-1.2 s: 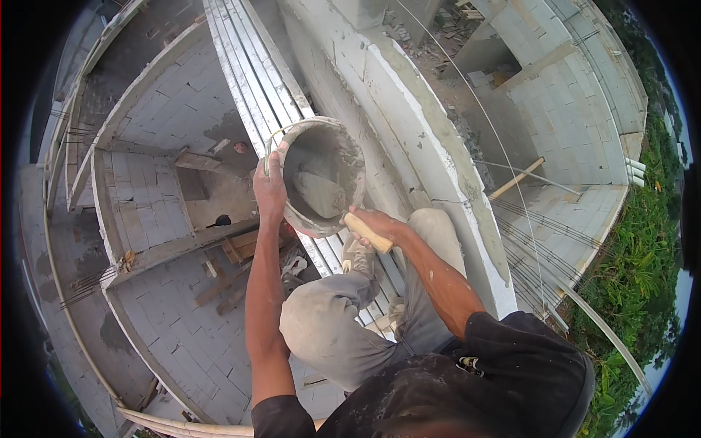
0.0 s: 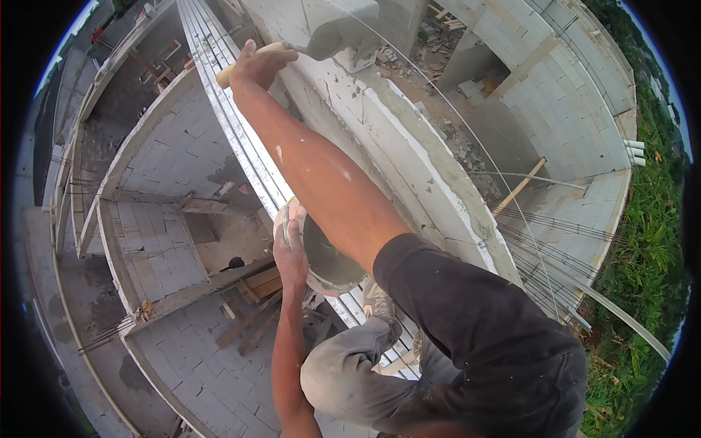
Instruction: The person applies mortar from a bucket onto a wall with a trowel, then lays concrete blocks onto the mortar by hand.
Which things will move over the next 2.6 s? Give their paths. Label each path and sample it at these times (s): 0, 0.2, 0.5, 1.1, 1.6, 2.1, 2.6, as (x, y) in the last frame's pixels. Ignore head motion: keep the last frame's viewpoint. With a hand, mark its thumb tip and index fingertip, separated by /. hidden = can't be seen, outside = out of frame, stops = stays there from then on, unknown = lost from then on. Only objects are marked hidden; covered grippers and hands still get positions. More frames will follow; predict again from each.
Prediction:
mortar bucket: (326, 254) (348, 232) (334, 234) (307, 229) (313, 251) (327, 250) (310, 250)
wooden-handled trowel: (294, 48) (317, 73) (364, 121) (374, 199) (326, 232) (334, 227) (321, 221)
left hand: (291, 224)/(290, 214) (308, 210)/(309, 201) (302, 214)/(301, 208) (246, 233)/(255, 231) (305, 302)/(318, 295) (348, 314)/(359, 314) (344, 373)/(361, 373)
right hand: (250, 46)/(281, 54) (272, 78)/(304, 75) (343, 135)/(359, 128) (376, 227)/(386, 206) (367, 252)/(364, 229) (387, 249)/(386, 225) (384, 333)/(378, 287)

